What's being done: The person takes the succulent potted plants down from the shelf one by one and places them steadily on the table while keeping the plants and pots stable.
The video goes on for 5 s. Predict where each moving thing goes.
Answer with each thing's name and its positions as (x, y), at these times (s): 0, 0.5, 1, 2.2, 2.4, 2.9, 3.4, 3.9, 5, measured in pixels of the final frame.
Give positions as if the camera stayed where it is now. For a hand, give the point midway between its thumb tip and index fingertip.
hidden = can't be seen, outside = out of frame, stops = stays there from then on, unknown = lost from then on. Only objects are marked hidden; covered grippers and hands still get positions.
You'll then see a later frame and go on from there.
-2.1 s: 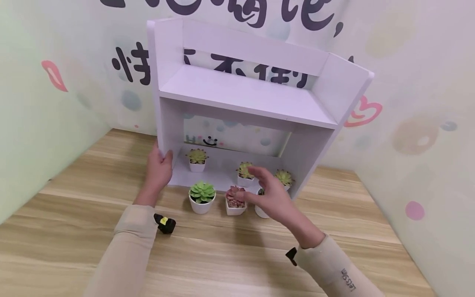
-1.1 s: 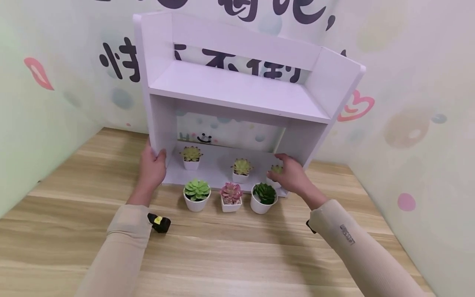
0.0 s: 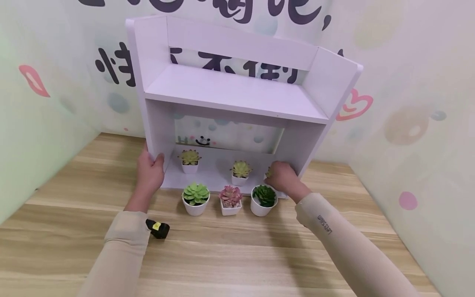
yellow-green succulent in white square pot: (269, 174) (269, 174) (270, 171) (287, 184) (290, 190) (286, 213) (277, 222) stops
right hand: (269, 179) (267, 173) (268, 174) (282, 184) (283, 192) (281, 212) (273, 220) (272, 222) (272, 207)

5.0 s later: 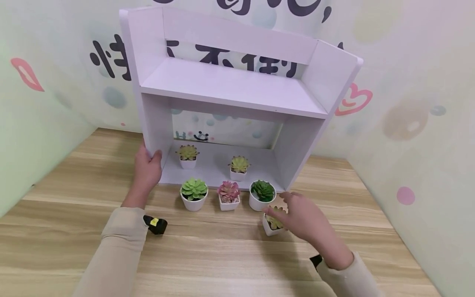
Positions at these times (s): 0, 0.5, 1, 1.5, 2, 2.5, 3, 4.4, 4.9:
yellow-green succulent in white square pot: (238, 168) (238, 168) (238, 168) (238, 168) (238, 168) (238, 167) (238, 167) (250, 175) (249, 191)
right hand: (270, 202) (265, 189) (254, 167) (246, 163) (240, 163) (237, 165) (237, 167) (246, 175) (245, 194)

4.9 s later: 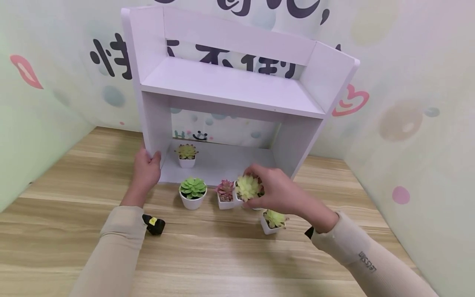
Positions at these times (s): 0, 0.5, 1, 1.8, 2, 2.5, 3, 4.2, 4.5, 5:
yellow-green succulent in white square pot: (247, 190) (244, 203) (239, 213) (235, 220) stops
right hand: (244, 193) (240, 204) (235, 213) (233, 219) (233, 220) (232, 219) (231, 219) (230, 203) (220, 188) (211, 165)

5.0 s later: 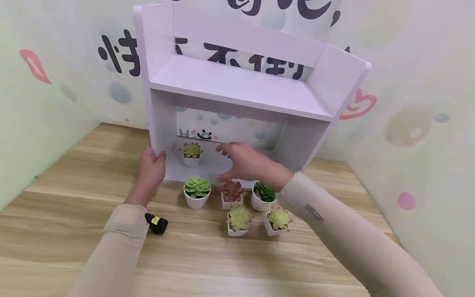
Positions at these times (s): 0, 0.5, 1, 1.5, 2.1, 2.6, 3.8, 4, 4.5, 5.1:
yellow-green succulent in white square pot: (191, 154) (191, 154) (191, 154) (191, 154) (190, 155) (192, 156) (206, 161) (207, 161) (209, 160) (211, 158)
right hand: (216, 165) (205, 157) (203, 151) (195, 152) (188, 155) (193, 156) (207, 161) (206, 162) (208, 162) (209, 163)

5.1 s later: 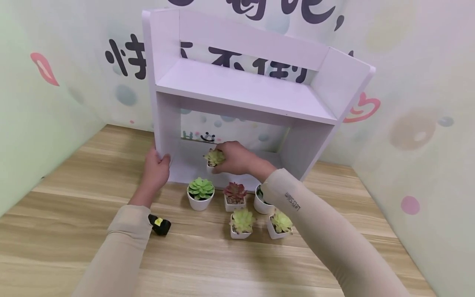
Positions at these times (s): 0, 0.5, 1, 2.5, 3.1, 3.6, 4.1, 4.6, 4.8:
yellow-green succulent in white square pot: (215, 160) (221, 162) (222, 179) (207, 222) (201, 228) (200, 227) (200, 225) stops
right hand: (213, 165) (218, 164) (218, 183) (205, 223) (200, 230) (199, 228) (200, 225) (198, 221) (198, 218)

